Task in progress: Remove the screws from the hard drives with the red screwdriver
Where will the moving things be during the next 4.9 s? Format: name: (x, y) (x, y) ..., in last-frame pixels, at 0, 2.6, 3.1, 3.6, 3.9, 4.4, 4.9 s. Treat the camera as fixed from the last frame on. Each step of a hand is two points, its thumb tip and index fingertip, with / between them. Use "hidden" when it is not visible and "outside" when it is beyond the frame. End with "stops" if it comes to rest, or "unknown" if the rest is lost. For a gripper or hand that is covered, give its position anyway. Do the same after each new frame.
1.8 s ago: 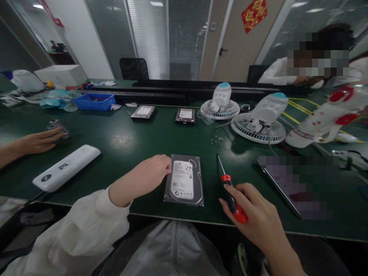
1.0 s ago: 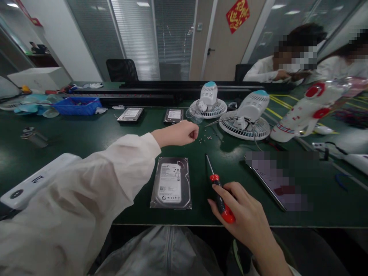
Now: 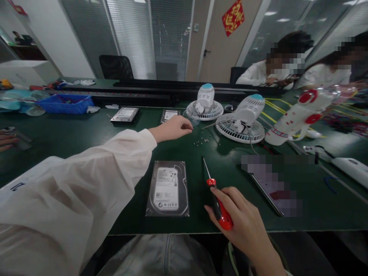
red and black screwdriver: (216, 199) hidden (182, 144) (168, 155) (170, 155) (161, 152) (155, 150)
hard drive with white label: (168, 188) (165, 184) (168, 176) stops
left hand: (191, 132)/(193, 132) (158, 202)/(154, 186) (158, 195)/(159, 178) (157, 194)/(159, 190) stops

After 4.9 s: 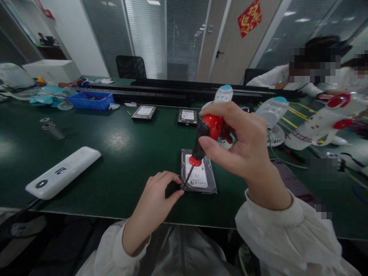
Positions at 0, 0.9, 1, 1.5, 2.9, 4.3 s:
right hand: (198, 137)/(200, 123) (201, 134)/(193, 108) (204, 136)/(197, 109) (195, 144)/(205, 113) (201, 141)/(196, 110) (201, 134)/(203, 115)

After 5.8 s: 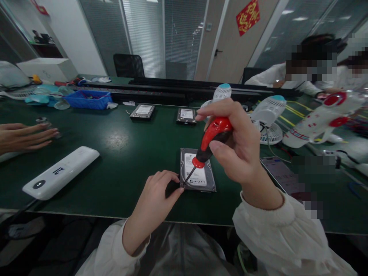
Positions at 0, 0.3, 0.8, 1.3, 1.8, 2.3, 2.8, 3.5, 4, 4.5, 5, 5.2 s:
red and black screwdriver: (206, 148) (206, 148) (205, 149) (207, 152) (203, 150) (201, 147) (204, 146) (204, 147) (197, 145) (196, 144) (203, 145) (203, 147)
right hand: (208, 144)/(196, 118) (204, 139)/(196, 113) (209, 142)/(195, 106) (211, 146)/(196, 107) (204, 141)/(211, 117) (199, 141)/(201, 112) (208, 137)/(197, 112) (201, 138)/(201, 107) (204, 142)/(206, 112) (206, 139)/(208, 110) (215, 130)/(211, 118) (201, 136)/(205, 119)

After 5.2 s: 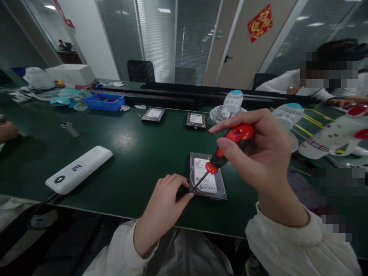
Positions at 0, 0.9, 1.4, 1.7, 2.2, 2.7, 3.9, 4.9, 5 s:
red and black screwdriver: (220, 155) (219, 152) (218, 154) (220, 155) (224, 157) (221, 155) (215, 150) stops
right hand: (218, 143)/(224, 127) (223, 150)/(234, 123) (221, 149)/(233, 124) (224, 144)/(239, 123) (238, 144)/(236, 129) (220, 154)/(223, 123) (210, 147)/(219, 118) (213, 144)/(222, 114) (209, 145)/(221, 115)

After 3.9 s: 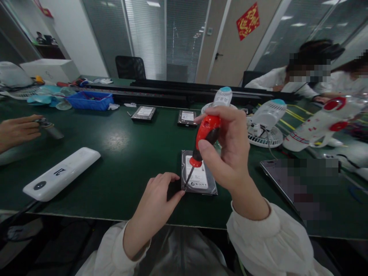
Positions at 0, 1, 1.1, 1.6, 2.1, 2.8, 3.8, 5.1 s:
right hand: (196, 144)/(203, 114) (199, 141)/(207, 110) (196, 142)/(206, 111) (194, 146)/(206, 111) (199, 142)/(218, 105) (209, 145)/(219, 110) (200, 147)/(218, 115) (212, 144)/(221, 116)

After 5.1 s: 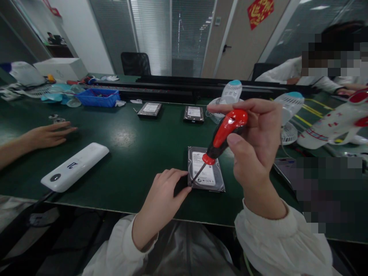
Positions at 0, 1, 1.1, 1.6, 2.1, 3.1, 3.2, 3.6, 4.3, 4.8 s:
red and black screwdriver: (217, 144) (217, 144) (217, 144) (216, 141) (283, 136) (271, 197) (271, 197) (271, 196) (272, 195) (313, 196)
left hand: (187, 185)/(189, 176) (187, 185)/(189, 175) (186, 186)/(190, 174) (188, 185)/(191, 181) (190, 183)/(191, 185) (191, 174)/(190, 180) (197, 165)/(195, 171) (220, 138)/(220, 138) (221, 134)/(223, 136) (220, 188)/(212, 171)
right hand: (224, 138)/(235, 109) (213, 137)/(234, 106) (213, 136)/(233, 108) (208, 133)/(225, 106) (283, 121)/(356, 89) (261, 198)/(286, 196) (260, 198)/(283, 196) (260, 198)/(283, 195) (261, 198)/(292, 194) (305, 197)/outside

